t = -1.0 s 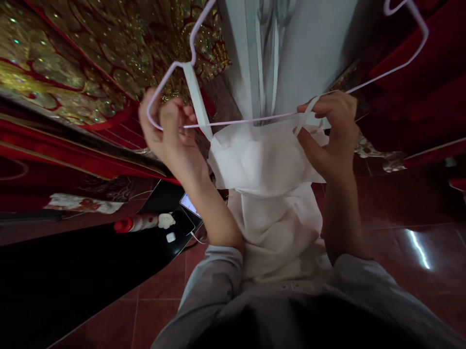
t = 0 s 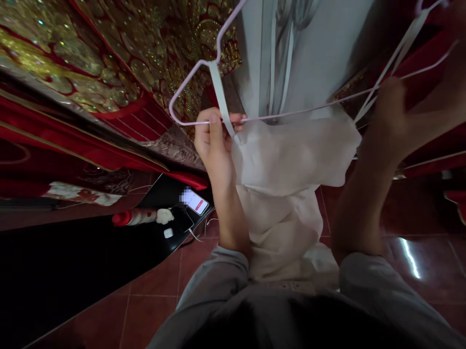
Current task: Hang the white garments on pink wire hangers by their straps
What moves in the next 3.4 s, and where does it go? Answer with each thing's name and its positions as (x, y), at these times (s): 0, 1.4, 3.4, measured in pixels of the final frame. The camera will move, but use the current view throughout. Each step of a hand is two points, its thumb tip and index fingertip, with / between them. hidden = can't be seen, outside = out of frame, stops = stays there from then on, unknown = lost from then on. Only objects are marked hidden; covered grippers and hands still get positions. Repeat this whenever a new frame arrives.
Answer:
left hand: (211, 108)/(224, 118) (206, 121)/(208, 124) (202, 121)/(216, 132)
right hand: (361, 88)/(393, 34) (325, 134)/(344, 101) (398, 98)/(399, 74)

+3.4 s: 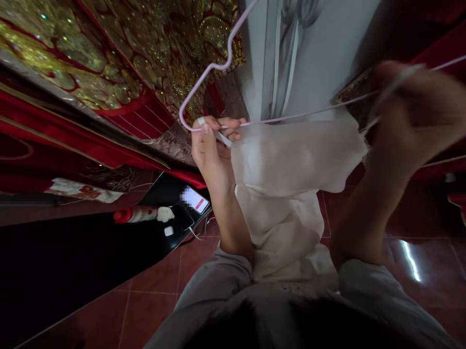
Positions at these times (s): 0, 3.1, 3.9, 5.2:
pink wire hanger: (309, 112) (298, 115) (295, 116) (300, 113)
left hand: (206, 119)/(219, 131) (217, 110)/(224, 114) (227, 118)/(231, 116) (223, 102)/(231, 114)
right hand: (406, 100)/(408, 75) (374, 83)/(429, 22) (289, 141)/(284, 136) (391, 83)/(395, 60)

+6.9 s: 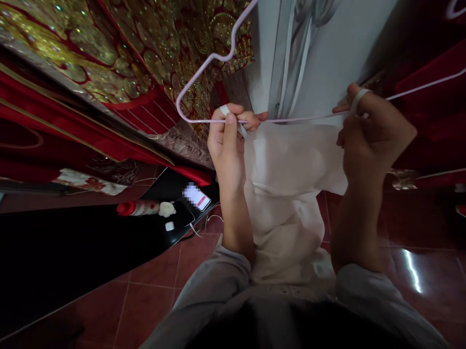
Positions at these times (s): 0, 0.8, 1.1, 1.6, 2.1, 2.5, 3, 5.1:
pink wire hanger: (309, 118) (301, 122) (296, 121) (303, 114) (315, 115) (305, 121) (307, 120) (324, 114)
white strappy garment: (290, 194) (273, 197) (275, 196) (288, 192) (293, 192) (281, 192) (280, 193) (295, 194)
left hand: (228, 113)/(240, 111) (155, 50)/(118, 41) (158, 75)/(173, 79) (183, 98)/(200, 113) (196, 105)/(212, 121) (211, 120)/(232, 124) (105, 110)/(124, 76) (221, 108)/(238, 125)
right hand: (347, 121)/(353, 92) (331, 134)/(340, 107) (325, 135)/(333, 108) (381, 104)/(426, 25) (446, 76)/outside (290, 145)/(295, 121) (294, 144)/(296, 122) unknown

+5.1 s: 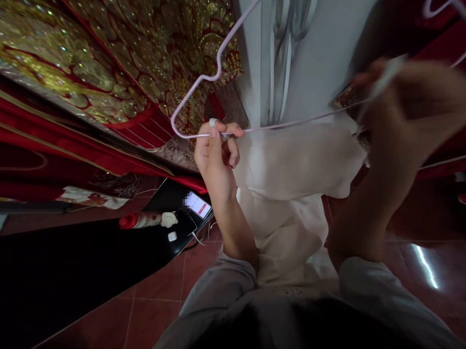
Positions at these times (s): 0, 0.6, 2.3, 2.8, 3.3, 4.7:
left hand: (212, 122)/(229, 135) (180, 121)/(157, 105) (193, 121)/(210, 134) (212, 130)/(233, 135) (155, 117)/(160, 102) (212, 122)/(230, 135)

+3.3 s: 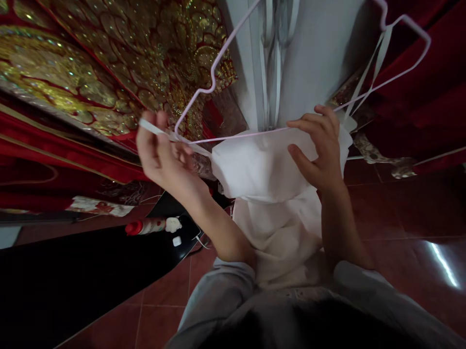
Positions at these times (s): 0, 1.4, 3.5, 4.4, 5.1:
pink wire hanger: (291, 126) (294, 123) (293, 123) (280, 127) (285, 124)
left hand: (154, 128)/(158, 113) (207, 129)/(225, 140) (207, 129)/(214, 135) (176, 133)/(185, 125) (203, 128)/(217, 141)

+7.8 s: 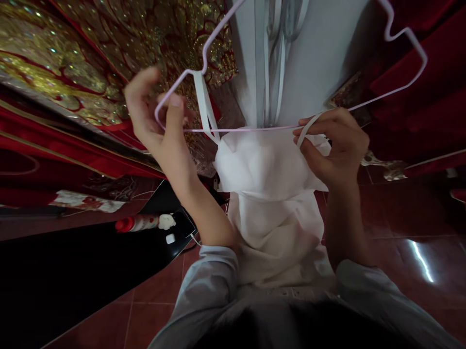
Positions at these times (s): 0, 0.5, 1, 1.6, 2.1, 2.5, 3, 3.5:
pink wire hanger: (288, 127) (286, 121) (286, 121) (271, 126) (277, 125) (278, 122) (285, 123) (292, 122)
white strappy garment: (272, 197) (281, 193) (281, 193) (272, 199) (271, 194) (276, 195) (284, 195) (283, 193)
left hand: (158, 96)/(157, 91) (185, 115)/(203, 122) (194, 113)/(207, 125) (154, 111)/(208, 120) (173, 135)/(158, 123) (209, 124)/(222, 128) (212, 126)/(224, 133) (215, 123)/(226, 134)
right hand: (296, 139)/(296, 138) (412, 91)/(463, 50) (368, 81)/(377, 40) (278, 148)/(277, 126) (282, 148)/(280, 126) (305, 143)/(306, 120) (354, 112)/(355, 106) (413, 97)/(438, 80)

